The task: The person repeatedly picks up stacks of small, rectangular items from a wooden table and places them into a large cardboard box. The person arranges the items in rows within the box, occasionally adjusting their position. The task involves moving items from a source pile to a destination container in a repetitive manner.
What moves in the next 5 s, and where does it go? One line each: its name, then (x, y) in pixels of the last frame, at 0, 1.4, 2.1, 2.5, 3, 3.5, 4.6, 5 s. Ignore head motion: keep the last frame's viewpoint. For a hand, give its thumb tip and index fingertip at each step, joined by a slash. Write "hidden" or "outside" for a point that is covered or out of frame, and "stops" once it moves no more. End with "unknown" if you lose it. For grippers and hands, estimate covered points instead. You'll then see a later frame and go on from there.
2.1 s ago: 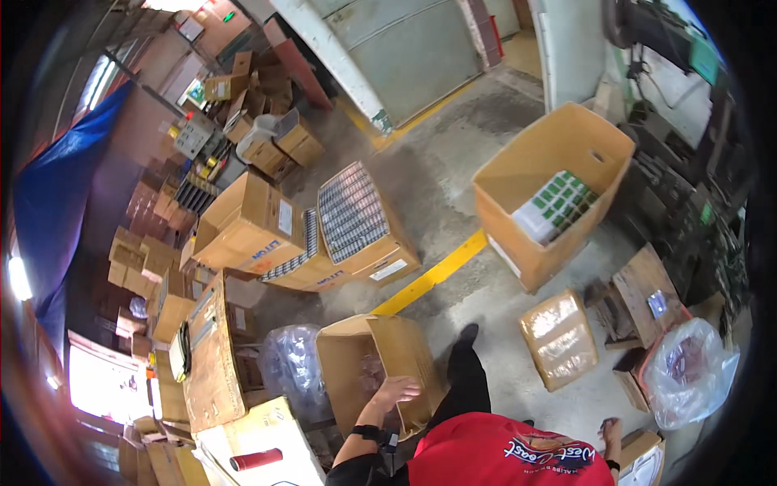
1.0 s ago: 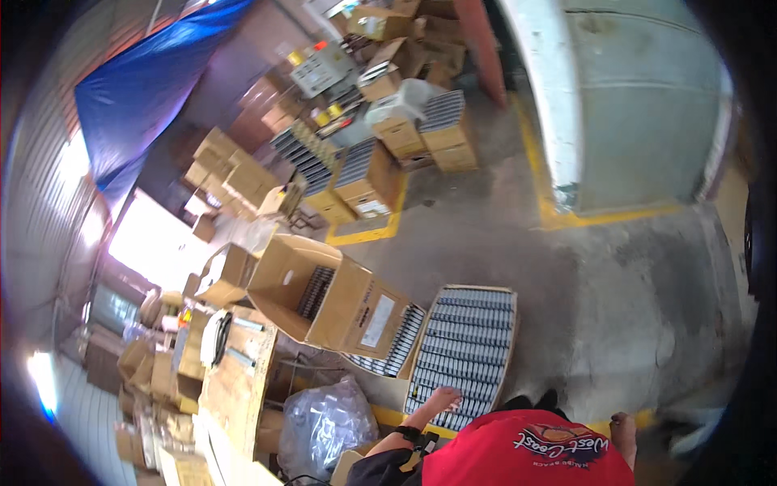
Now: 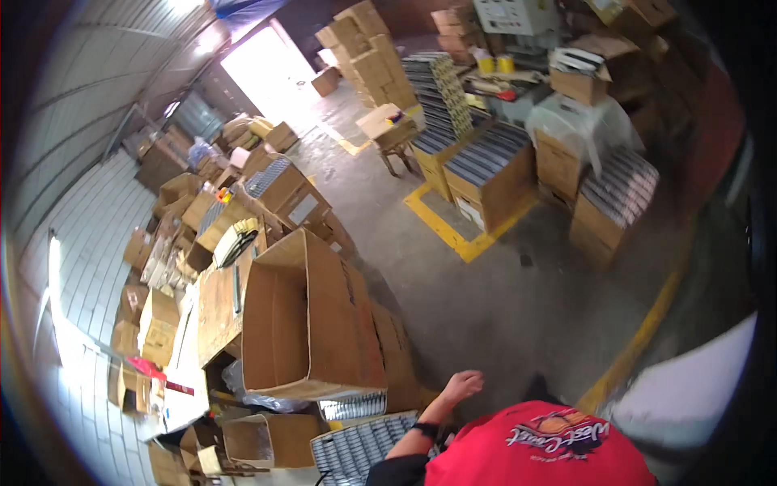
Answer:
flat cardboard box blank with yellow flaps: hidden (221, 196) (213, 234) (211, 238) (232, 272) (232, 268) (244, 279) (247, 284)
left hand: (477, 375)/(482, 376) (302, 229)/(304, 231) (244, 238)/(246, 243) (223, 269)/(226, 271) (257, 310)/(254, 317) (251, 307)/(246, 309) (268, 285)/(266, 287) (262, 281)/(263, 285)
right hand: (616, 439)/(615, 439) (367, 182)/(367, 181) (238, 240)/(237, 242) (238, 235)/(238, 238) (250, 286)/(249, 289) (244, 270)/(240, 273) (246, 273)/(245, 275) (258, 262)/(260, 261)

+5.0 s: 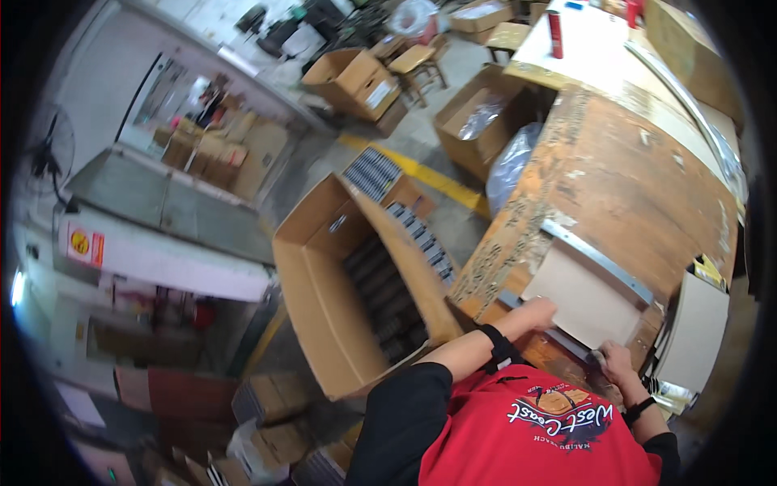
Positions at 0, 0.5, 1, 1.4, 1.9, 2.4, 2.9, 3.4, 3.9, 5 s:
stack of small black packs: hidden hidden hidden hidden hidden (431, 336) (425, 340) (360, 279) (513, 228) (593, 278)
left hand: (544, 323)/(545, 316) (330, 277)/(335, 277) (378, 327)/(381, 327) (387, 338)/(387, 338) (379, 325)/(381, 322) (414, 349)/(408, 342) (405, 353)/(396, 350) (338, 287)/(337, 291) (466, 240)/(463, 223) (589, 191)/(595, 191)
right hand: (596, 352)/(601, 355) (492, 288)/(494, 282) (411, 314)/(414, 314) (411, 319)/(415, 317) (402, 312)/(408, 311) (436, 333)/(442, 330) (446, 335)/(452, 332) (370, 259)/(381, 261) (534, 234)/(533, 242) (619, 361)/(621, 364)

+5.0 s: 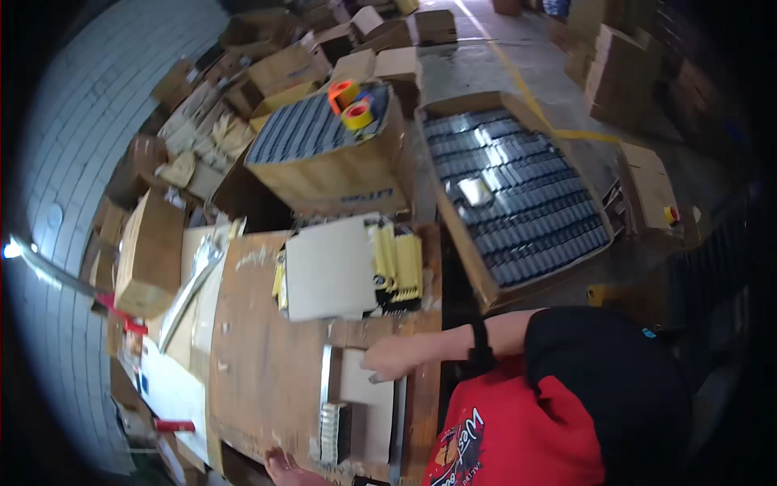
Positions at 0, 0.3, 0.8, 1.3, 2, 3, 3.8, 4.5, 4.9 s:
stack of small black packs: hidden hidden (499, 145) (504, 144) (383, 249) (332, 375) stops
stack of small black packs: hidden hidden hidden hidden hidden hidden (518, 160) (535, 147) (470, 165)
left hand: (271, 457)/(271, 449) (417, 227)/(417, 220) (480, 155)/(479, 156) (497, 152)/(487, 153) (367, 286)/(357, 287) (328, 411)/(334, 420) (493, 183)/(488, 183) (513, 155)/(500, 143) (429, 188)/(411, 184)
right hand: (375, 380)/(379, 368) (531, 147)/(519, 141) (527, 156)/(526, 151) (524, 142)/(525, 146) (414, 234)/(404, 202) (358, 355)/(358, 354) (538, 171)/(537, 171) (557, 156)/(558, 144) (510, 165)/(507, 135)

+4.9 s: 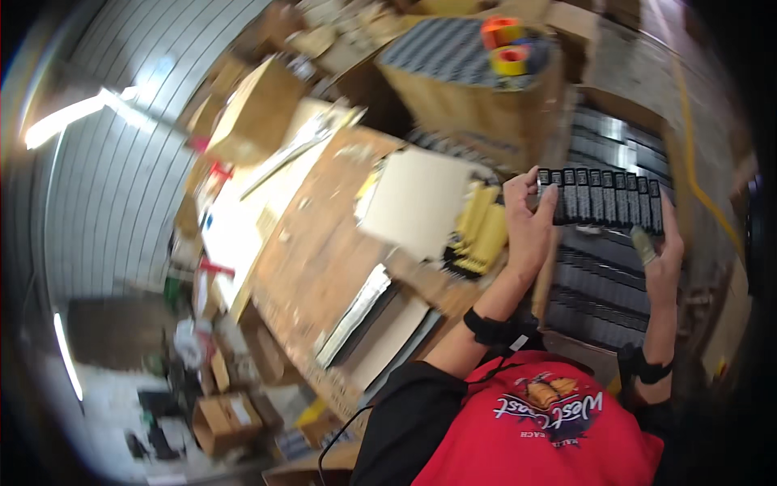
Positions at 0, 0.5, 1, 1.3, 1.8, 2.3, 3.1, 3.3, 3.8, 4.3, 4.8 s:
stack of small black packs: (600, 200) (360, 358) (351, 359) stops
left hand: (550, 191)/(535, 173) (351, 375)/(352, 370) (330, 376)/(331, 372) (331, 365)/(330, 360) (334, 433)/(337, 430) outside (369, 475)/(366, 481) (361, 465)/(353, 470) (359, 469)/(352, 470) (365, 468)/(357, 468) (352, 472)/(351, 477)
right hand: (637, 228)/(653, 190) (388, 342)/(390, 336) (391, 333)/(394, 323) (575, 181)/(591, 170) (624, 152)/(625, 155) (398, 223)/(387, 207) (365, 449)/(365, 446) (348, 447)/(345, 445) (342, 448)/(343, 445) (344, 448)/(345, 445) (341, 455)/(329, 450)

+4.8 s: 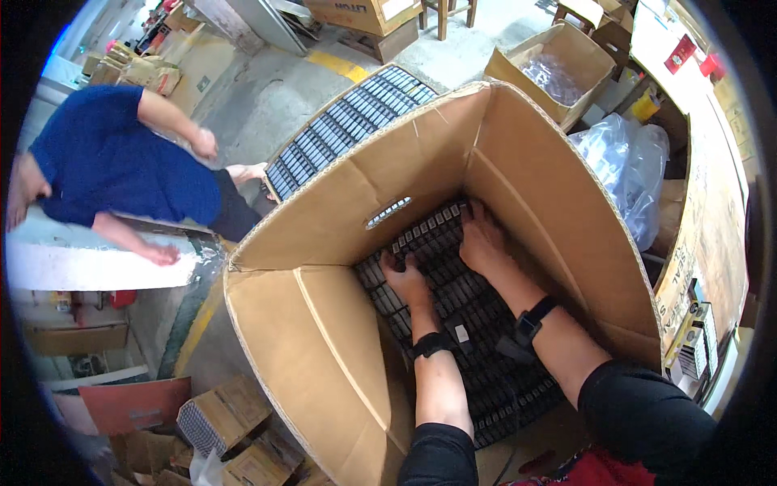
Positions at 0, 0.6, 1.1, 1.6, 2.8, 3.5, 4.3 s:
stack of small black packs: (430, 234) (419, 261) hidden (690, 385) (699, 377) stops
stack of small black packs: hidden hidden hidden hidden (512, 446) (517, 398) (521, 400)
left hand: (411, 253)/(392, 246) (267, 307)/(256, 289) unknown
right hand: (466, 238)/(468, 207) (506, 243)/(534, 153) unknown

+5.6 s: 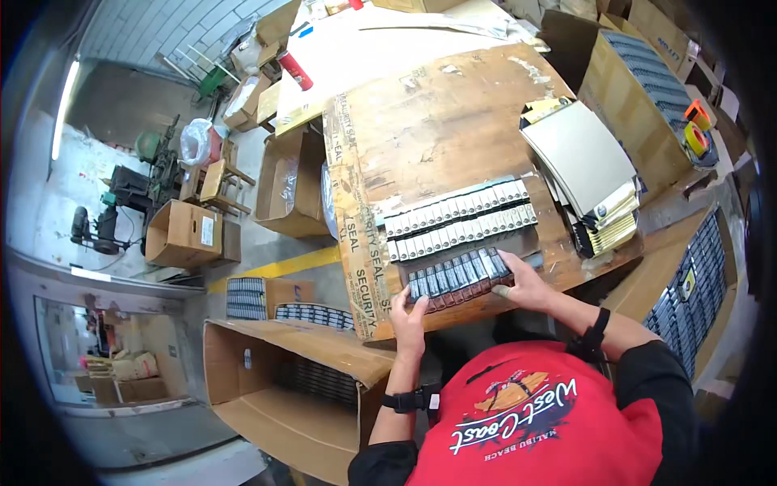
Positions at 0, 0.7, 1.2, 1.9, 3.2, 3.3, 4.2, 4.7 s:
stack of small black packs: (458, 278) (436, 264) (439, 262) (439, 262) hidden hidden hidden hidden
small yellow and black pack: hidden hidden (316, 354) (381, 398) hidden hidden hidden hidden
left hand: (419, 292)/(411, 283) (397, 268)/(388, 280) (301, 336)/(303, 327) (382, 398)/(377, 403) (706, 238)/(705, 224) (705, 238)/(702, 223) (703, 230)/(699, 211) (706, 214)/(702, 203)
right hand: (492, 286)/(491, 249) (475, 259)/(486, 263) (363, 363)/(319, 351) (430, 345)/(418, 334) (709, 249)/(707, 265) (707, 250)/(705, 265) (707, 253)/(706, 266) (714, 255)/(712, 262)

